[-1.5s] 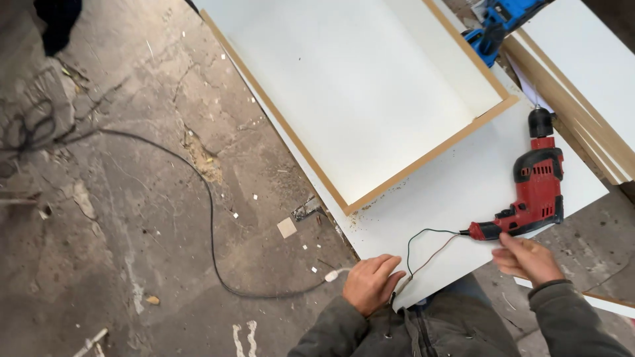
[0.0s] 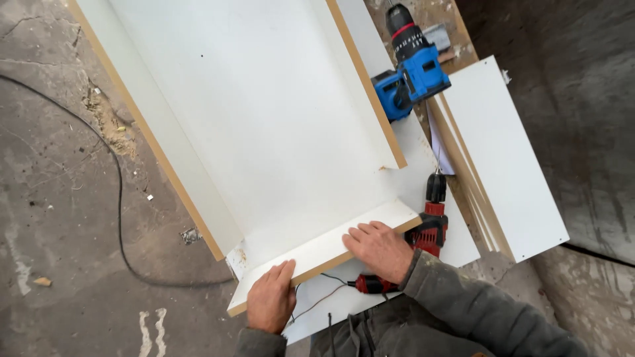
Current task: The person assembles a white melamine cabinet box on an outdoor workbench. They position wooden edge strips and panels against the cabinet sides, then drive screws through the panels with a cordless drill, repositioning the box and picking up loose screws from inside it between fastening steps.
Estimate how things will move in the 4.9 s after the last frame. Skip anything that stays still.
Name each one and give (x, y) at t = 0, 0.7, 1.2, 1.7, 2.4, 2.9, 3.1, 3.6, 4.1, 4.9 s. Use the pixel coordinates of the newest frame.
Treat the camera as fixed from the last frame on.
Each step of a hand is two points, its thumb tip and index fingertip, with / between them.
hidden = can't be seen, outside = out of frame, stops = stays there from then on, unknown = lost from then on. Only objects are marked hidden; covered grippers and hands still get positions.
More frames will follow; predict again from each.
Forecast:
short white end panel: (325, 256) (310, 257) (301, 254) (303, 251) (298, 245) (301, 240) (294, 245) (288, 263) (296, 264) (325, 274)
left hand: (287, 282)/(289, 259) (298, 284)/(284, 251) (306, 278)/(287, 249) (294, 262)/(280, 243) (287, 259)/(275, 242) (192, 246)/(185, 237) (221, 272)/(184, 242) (163, 274)/(165, 266) (207, 274)/(211, 271) (257, 317)/(254, 302)
right hand: (358, 247)/(349, 234) (420, 200)/(406, 187) (386, 193)/(387, 167) (407, 180)/(388, 165) (401, 173)/(383, 158) (359, 245)/(356, 219) (325, 257)/(312, 226) (294, 247)/(312, 231) (306, 247)/(330, 231) (333, 280)/(336, 274)

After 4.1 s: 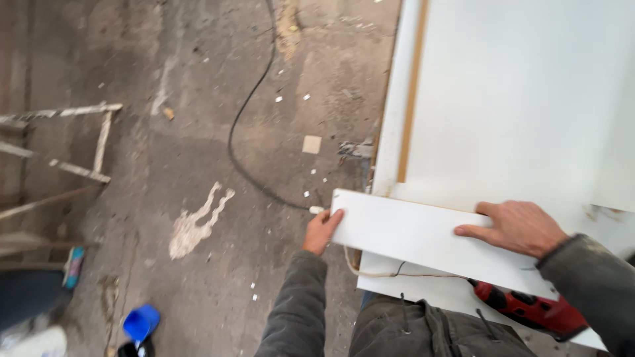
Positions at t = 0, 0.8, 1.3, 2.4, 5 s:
short white end panel: (437, 241) (492, 272) (506, 239) (522, 233) outside
left hand: (335, 212)/(334, 211) (365, 271)/(366, 256) (387, 273)/(386, 252) (402, 222)/(391, 205) unknown
right hand: (462, 229)/(488, 223) (499, 279)/(504, 274) (512, 226)/(508, 223) (524, 246)/(521, 230) (552, 259)/(562, 259)

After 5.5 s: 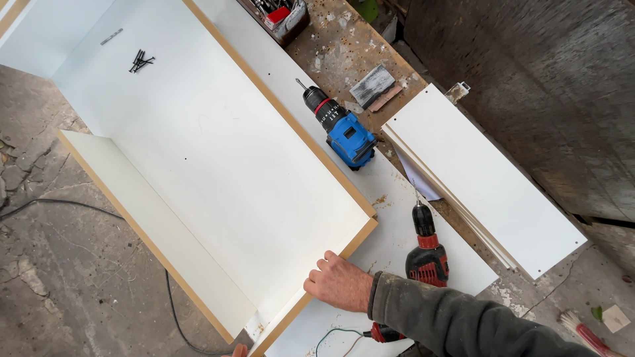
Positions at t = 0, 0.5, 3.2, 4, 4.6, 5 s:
small bunch of black screws: (142, 61) (142, 61) (142, 61) (142, 61) (161, 72) (170, 73)
right hand: (317, 288)/(322, 282) (316, 278)/(320, 276) (90, 330)/(97, 317) (123, 49)/(126, 36) (170, 83)/(171, 80) (175, 102)/(176, 103)

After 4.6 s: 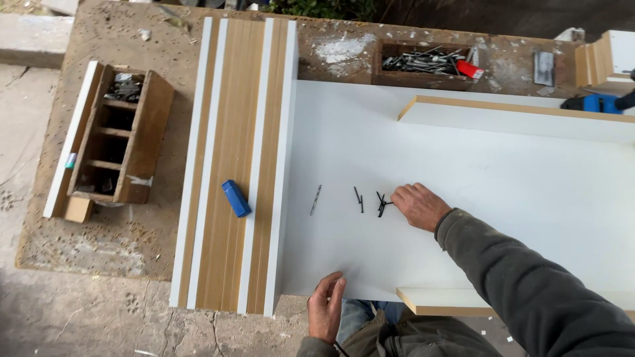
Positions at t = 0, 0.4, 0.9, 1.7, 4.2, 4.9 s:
blue cordless drill: (601, 103) (601, 103) (601, 103) (601, 103) hidden outside
black screw: hidden hidden (451, 203) (503, 202) (456, 209) outside
black screw: hidden hidden (453, 207) (501, 203) (520, 213) (520, 213)
small bunch of black screws: (382, 204) (401, 200) stops
left hand: (344, 280)/(341, 274) (396, 236)/(388, 226) (432, 211)/(425, 212) (432, 227)/(426, 217) (452, 215)/(446, 214) outside
right hand: (407, 200)/(401, 199) (430, 205)/(433, 205) (459, 213)/(463, 212) (512, 203)/(515, 202) unknown

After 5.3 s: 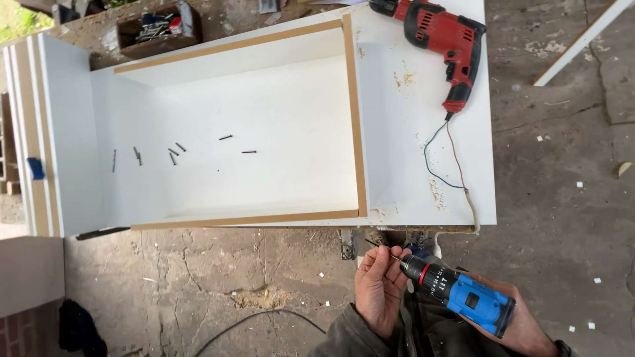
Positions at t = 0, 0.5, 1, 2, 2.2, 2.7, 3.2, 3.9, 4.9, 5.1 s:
blue cordless drill: (470, 298) (463, 306) (506, 250) (464, 229) (463, 229) (467, 232) (468, 233) (465, 233) (453, 232) (452, 232)
short white end panel: (355, 115) (355, 115) (355, 115) (364, 129) stops
black screw: (375, 245) (378, 246) (381, 239) (385, 228) (385, 228) (387, 230) (388, 231) (386, 231) hidden hidden
left hand: (378, 249)/(386, 250) (384, 252)/(389, 255) (364, 242)/(364, 226) (364, 231)/(378, 205) (363, 230)/(379, 207) (364, 230)/(383, 210) stops
right hand: (463, 315)/(460, 280) (463, 313)/(455, 277) (487, 272)/(491, 284) (453, 252)/(454, 261) (449, 253)/(440, 254) (453, 255)/(446, 257) (453, 256)/(446, 258) (451, 257)/(448, 260) (438, 258)/(439, 267) (437, 257)/(434, 263)

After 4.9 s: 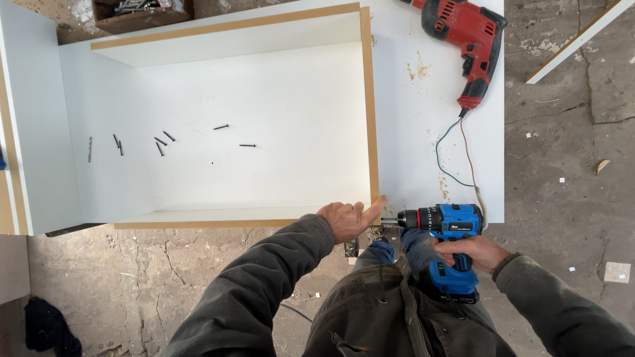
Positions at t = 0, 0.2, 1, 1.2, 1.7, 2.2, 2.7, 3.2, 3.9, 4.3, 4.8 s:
blue cordless drill: (451, 220) (451, 221) (454, 229) (499, 239) (512, 278) (470, 242) (480, 249) (481, 249) (469, 214) (458, 203) (460, 196)
short white end panel: (370, 115) (371, 115) (361, 118) (358, 108) stops
black screw: (247, 145) (247, 145) (247, 145) (247, 145) (261, 131) (346, 233) (382, 241) (384, 244) (388, 207) (390, 200) (396, 195)
left hand: (364, 220)/(384, 199) (364, 221)/(384, 199) (367, 238)/(375, 194) (301, 180)/(292, 150) (259, 137)/(259, 129) (357, 243)/(363, 234) (375, 241)/(383, 231) (379, 244)/(386, 242) (396, 209)/(400, 209) (382, 222)/(381, 219) (353, 199)/(353, 200)
right hand: (438, 247)/(438, 256) (437, 246)/(433, 252) (444, 254)/(440, 251) (461, 259)/(457, 242) (476, 285)/(479, 295) (443, 263)/(447, 263) (463, 272)/(465, 269) (465, 274)/(469, 271) (455, 236)/(444, 230) (448, 226)/(432, 218) (448, 219)/(433, 211)

